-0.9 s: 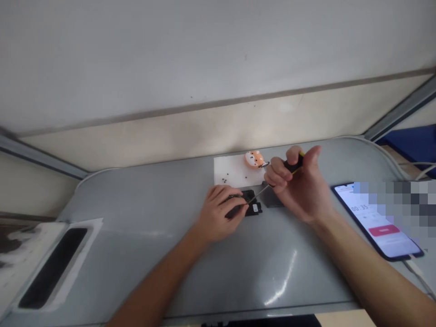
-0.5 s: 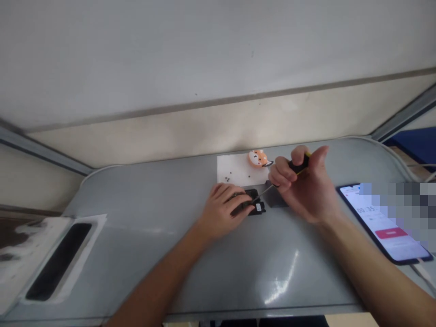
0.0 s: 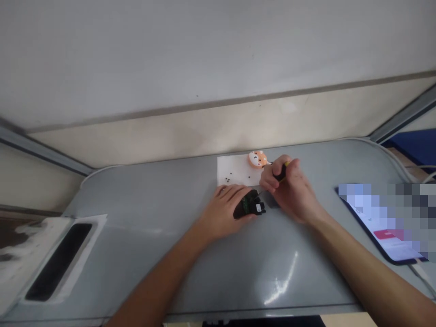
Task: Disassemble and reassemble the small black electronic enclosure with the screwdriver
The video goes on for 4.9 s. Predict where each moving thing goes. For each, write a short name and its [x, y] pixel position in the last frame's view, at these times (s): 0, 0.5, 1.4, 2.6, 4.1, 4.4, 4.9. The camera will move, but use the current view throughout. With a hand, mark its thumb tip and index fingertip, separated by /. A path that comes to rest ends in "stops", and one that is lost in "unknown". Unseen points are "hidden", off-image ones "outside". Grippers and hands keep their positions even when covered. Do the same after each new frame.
black and yellow screwdriver: [277, 176] [278, 176] [269, 181] [278, 172] [268, 180] [280, 171] [280, 172]
left hand: [256, 216]/[255, 191] [256, 216]/[255, 192] [254, 212]/[253, 203] stops
right hand: [296, 156]/[279, 176] [295, 159]/[279, 176] [284, 160]/[272, 171] [293, 152]/[274, 160] [282, 159]/[274, 166] [292, 151]/[273, 159] [294, 151]/[273, 163]

